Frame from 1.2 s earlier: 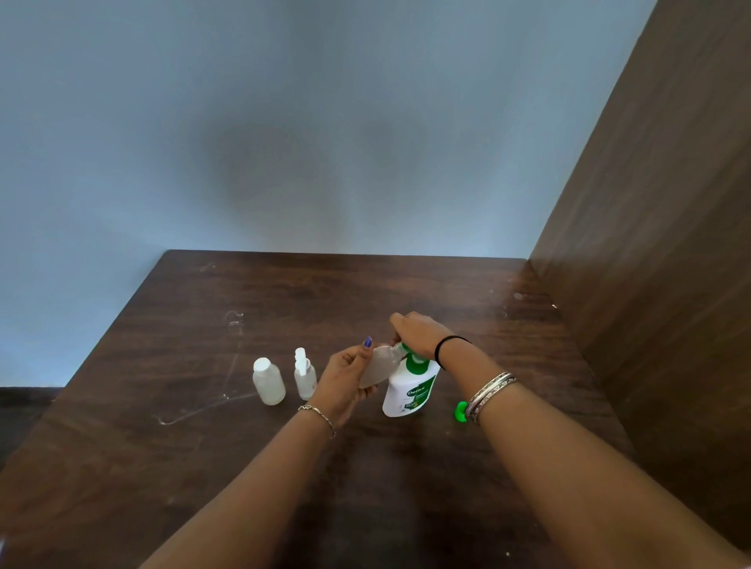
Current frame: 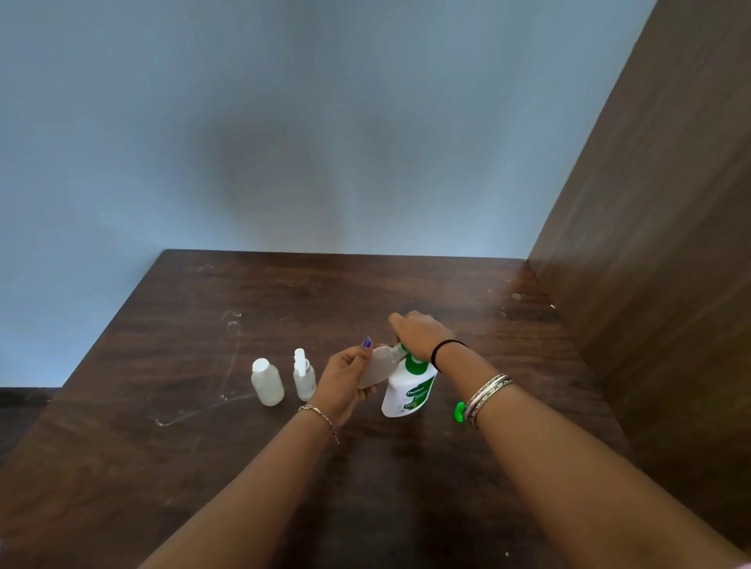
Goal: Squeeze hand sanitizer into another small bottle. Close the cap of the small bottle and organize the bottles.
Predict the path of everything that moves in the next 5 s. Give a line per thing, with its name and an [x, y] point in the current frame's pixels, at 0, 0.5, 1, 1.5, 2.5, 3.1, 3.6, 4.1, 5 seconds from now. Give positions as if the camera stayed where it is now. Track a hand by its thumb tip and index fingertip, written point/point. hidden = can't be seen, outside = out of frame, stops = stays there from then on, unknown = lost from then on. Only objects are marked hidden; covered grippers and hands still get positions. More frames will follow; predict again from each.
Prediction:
small clear oval bottle: [380, 365] [378, 366] [378, 368] [372, 367] [458, 350] [462, 393] [414, 345] [367, 345] [375, 343]
small green cap: [460, 412] [460, 412] [460, 412] [460, 412] [460, 412] [466, 410] [434, 264] [376, 294] [384, 299]
left hand: [372, 341]/[388, 352] [369, 344]/[386, 352] [368, 344]/[386, 353] [370, 343]/[383, 353] [467, 358]/[461, 330] [470, 400]/[460, 376] [425, 346]/[415, 324] [383, 338]/[370, 315] [389, 337]/[379, 313]
right hand: [393, 318]/[398, 339] [395, 318]/[403, 343] [395, 318]/[402, 344] [393, 301]/[387, 336] [481, 368]/[483, 369] [459, 414]/[458, 401] [427, 266]/[418, 253] [372, 301]/[363, 281] [377, 298]/[371, 281]

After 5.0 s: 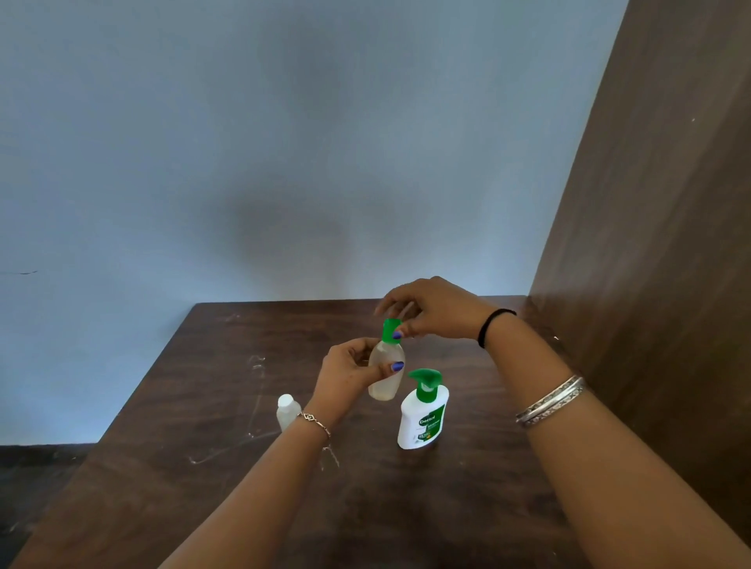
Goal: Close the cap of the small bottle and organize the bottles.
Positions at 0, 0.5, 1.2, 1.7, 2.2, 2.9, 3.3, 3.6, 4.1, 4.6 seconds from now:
small clear oval bottle: [386, 370] [383, 372] [374, 367] [363, 358] [364, 386] [351, 410] stops
small green cap: [391, 330] [388, 334] [380, 329] [374, 334] [362, 356] [352, 389] stops
white and green Dettol pump bottle: [422, 414] [422, 414] [422, 414] [422, 414] [422, 414] [422, 414] [422, 414] [419, 414] [414, 394] [421, 390]
left hand: [398, 365]/[389, 345] [397, 369]/[389, 346] [385, 364]/[381, 342] [376, 361]/[368, 343] [341, 383]/[336, 356] [272, 399]/[274, 388] [318, 370]/[320, 358] [349, 373]/[349, 359] [326, 369]/[325, 357] [258, 385]/[265, 358]
right hand: [386, 330]/[380, 317] [385, 334]/[385, 327] [372, 335]/[372, 328] [366, 335]/[366, 333] [350, 362]/[359, 345] [347, 395]/[354, 376] [386, 363]/[380, 336] [427, 392]/[416, 372] [411, 370]/[414, 354] [346, 373]/[351, 343]

